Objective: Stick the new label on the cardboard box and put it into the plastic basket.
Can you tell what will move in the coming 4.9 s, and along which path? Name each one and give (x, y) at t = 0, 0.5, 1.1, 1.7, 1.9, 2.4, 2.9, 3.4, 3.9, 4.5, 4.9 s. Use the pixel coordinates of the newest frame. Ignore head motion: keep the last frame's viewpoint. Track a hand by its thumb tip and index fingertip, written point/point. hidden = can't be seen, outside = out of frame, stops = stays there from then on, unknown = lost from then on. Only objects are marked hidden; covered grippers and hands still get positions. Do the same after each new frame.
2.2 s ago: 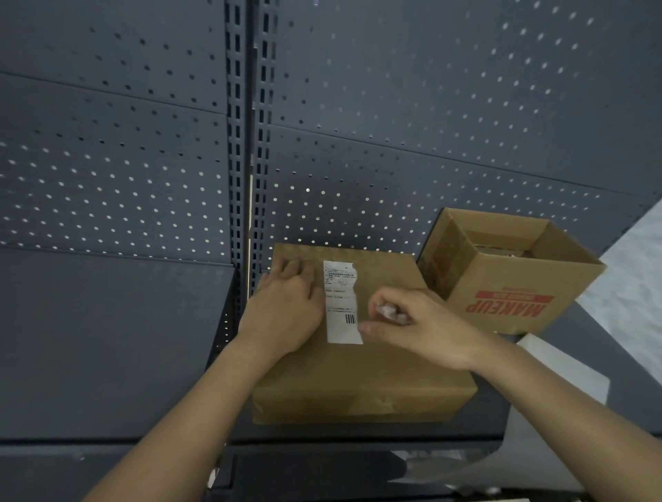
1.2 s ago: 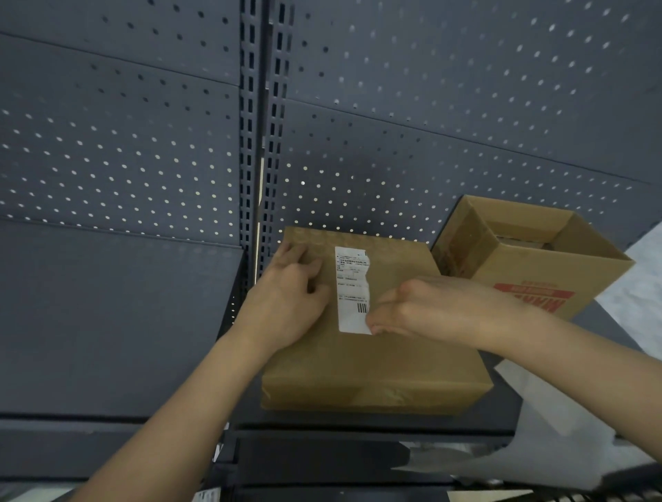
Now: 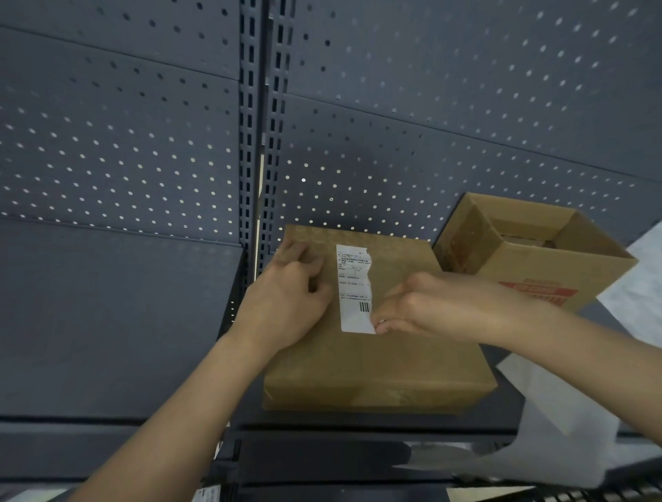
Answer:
old torn white shipping label: (355, 289) (355, 289) (355, 288) (351, 285) (354, 284) (349, 279) (352, 277) (354, 271) (359, 269) (355, 266) (359, 258)
left hand: (324, 278)/(324, 257) (323, 279)/(321, 265) (322, 277)/(323, 256) (317, 275)/(324, 253) (316, 275)/(322, 258) (318, 275)/(323, 249) (314, 275)/(318, 261) (318, 274)/(323, 245) stops
right hand: (374, 325)/(373, 330) (375, 325)/(379, 329) (375, 325)/(380, 330) (359, 297)/(369, 301) (371, 293)/(362, 297) (350, 310)/(352, 310) (352, 270)/(353, 275) (356, 245)/(357, 260) (358, 252)/(364, 269) (350, 252)/(363, 252) (379, 223)/(370, 233)

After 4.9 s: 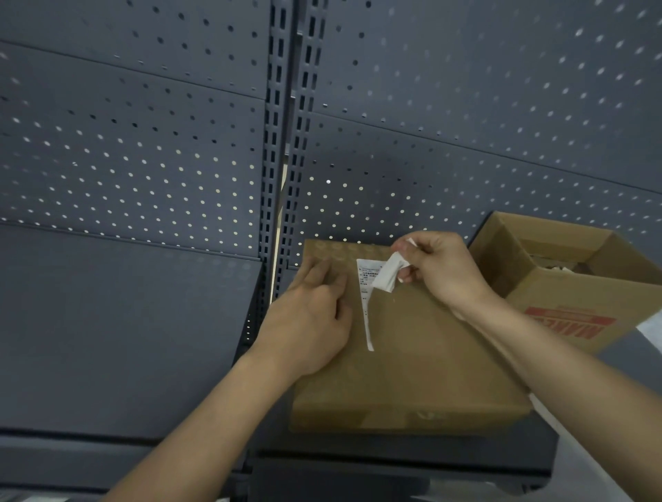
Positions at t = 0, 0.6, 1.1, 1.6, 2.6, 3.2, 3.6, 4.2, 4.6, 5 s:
old torn white shipping label: (380, 277) (386, 277) (376, 276) (371, 278) stops
right hand: (402, 242)/(392, 252) (381, 297)/(405, 268) (387, 271)/(388, 280) (433, 211)/(410, 212) (397, 245)/(403, 265) (366, 260)/(377, 263) (373, 262)/(373, 264) (377, 264)/(372, 264) (377, 257)/(375, 258) (369, 260)/(362, 260)

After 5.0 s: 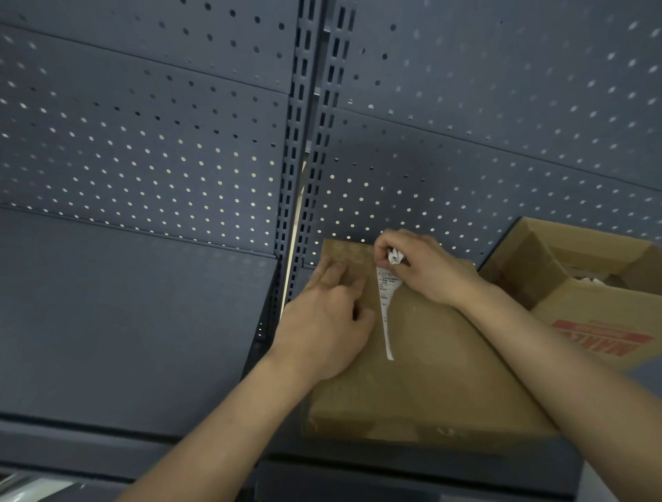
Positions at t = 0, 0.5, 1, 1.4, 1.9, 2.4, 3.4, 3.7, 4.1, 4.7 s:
old torn white shipping label: (388, 284) (388, 286) (388, 287) (387, 287) (389, 287) (398, 285) (414, 303) (426, 313) (426, 313) (426, 337)
right hand: (388, 263)/(381, 263) (414, 266)/(400, 268) (389, 272)/(382, 269) (392, 264)/(388, 269) (416, 269)/(401, 272) (410, 266)/(407, 273) (400, 303)/(392, 301) (393, 320)/(401, 314) (413, 310)/(411, 311) (430, 323)/(415, 317)

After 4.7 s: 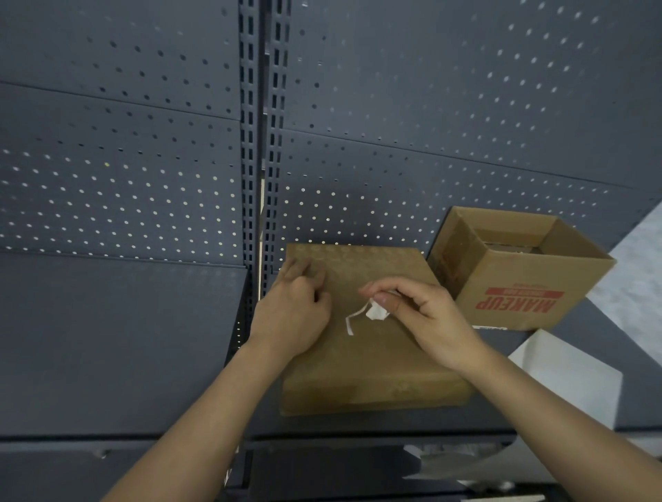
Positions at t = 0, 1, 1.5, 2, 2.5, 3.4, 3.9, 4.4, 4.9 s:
old torn white shipping label: (375, 309) (451, 284) (547, 235) (585, 235) (559, 248) (558, 245) hidden hidden hidden
long white label backing strip: (559, 398) (559, 398) (559, 398) (613, 434) (581, 429) (605, 420) (647, 435) outside outside
left hand: (320, 288)/(325, 265) (321, 288)/(321, 294) (421, 304)/(414, 303) (587, 361)/(567, 360) (575, 380)/(538, 340) (564, 366)/(566, 350) (586, 380)/(595, 347) (575, 389)/(604, 345) (593, 378)/(602, 365)
right hand: (377, 298)/(365, 295) (429, 275)/(429, 273) (568, 234)/(550, 214) (579, 229)/(588, 230) (584, 233)/(593, 263) (576, 235)/(555, 235) (582, 234)/(569, 225) (570, 319)/(564, 319) (587, 355)/(575, 346)

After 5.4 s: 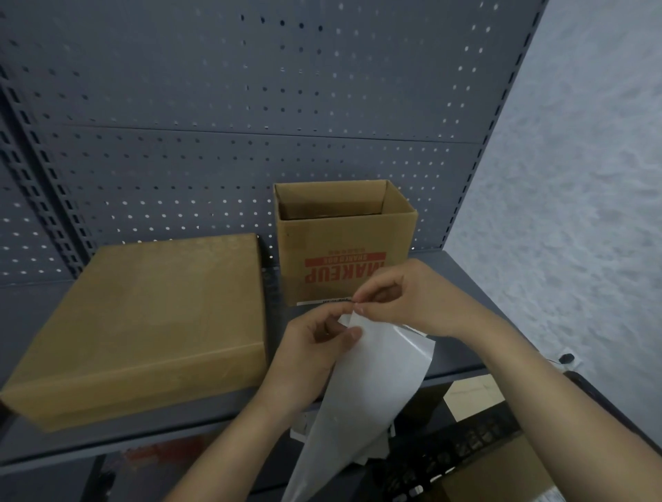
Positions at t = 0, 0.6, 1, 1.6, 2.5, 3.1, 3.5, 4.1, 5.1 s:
new white shipping label: hidden hidden (387, 331) (364, 299) (352, 245) (269, 215) (163, 220) (122, 227) (147, 264)
long white label backing strip: (362, 388) (362, 390) (363, 390) (359, 404) (318, 401) (304, 391) (274, 425) stops
left hand: (359, 329)/(366, 308) (359, 327)/(367, 311) (356, 331)/(364, 308) (330, 362)/(349, 323) (290, 411)/(318, 394) (278, 439)/(304, 379) (140, 338)/(164, 345) (100, 253)/(127, 262) (108, 284)/(130, 284)
right hand: (355, 305)/(351, 303) (357, 311)/(357, 310) (363, 298)/(359, 303) (389, 251)/(382, 262) (352, 186)/(352, 197) (283, 144)/(271, 151) (198, 154)/(185, 164) (98, 280)/(91, 271) (185, 265)/(187, 268)

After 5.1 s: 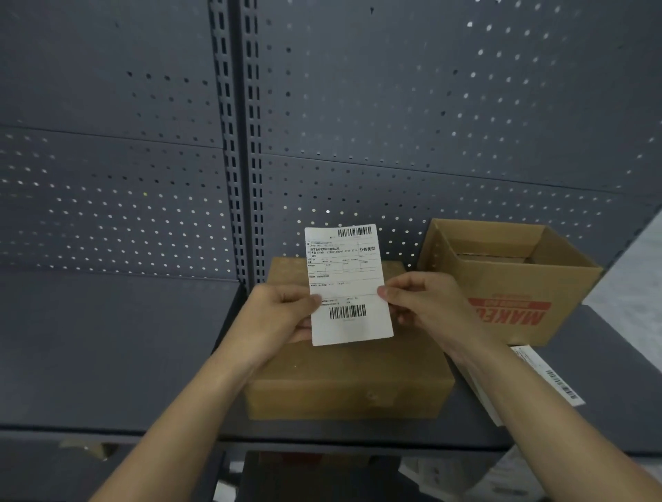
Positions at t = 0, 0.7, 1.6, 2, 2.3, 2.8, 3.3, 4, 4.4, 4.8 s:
new white shipping label: (348, 285) (345, 291) (344, 300) (343, 308) stops
left hand: (319, 299)/(332, 300) (328, 320)/(334, 305) (327, 332)/(327, 302) (328, 330)/(335, 312) (329, 331)/(334, 320) (327, 289)/(324, 271) (328, 284)/(326, 266) (331, 315)/(326, 273) (330, 301)/(328, 267) (331, 294)/(327, 263)
right hand: (379, 291)/(378, 293) (367, 309)/(377, 299) (366, 316)/(383, 284) (362, 322)/(358, 321) (360, 328)/(352, 324) (346, 291)/(344, 293) (342, 263)/(345, 267) (346, 308)/(340, 279) (348, 293)/(346, 269) (347, 290)/(346, 272)

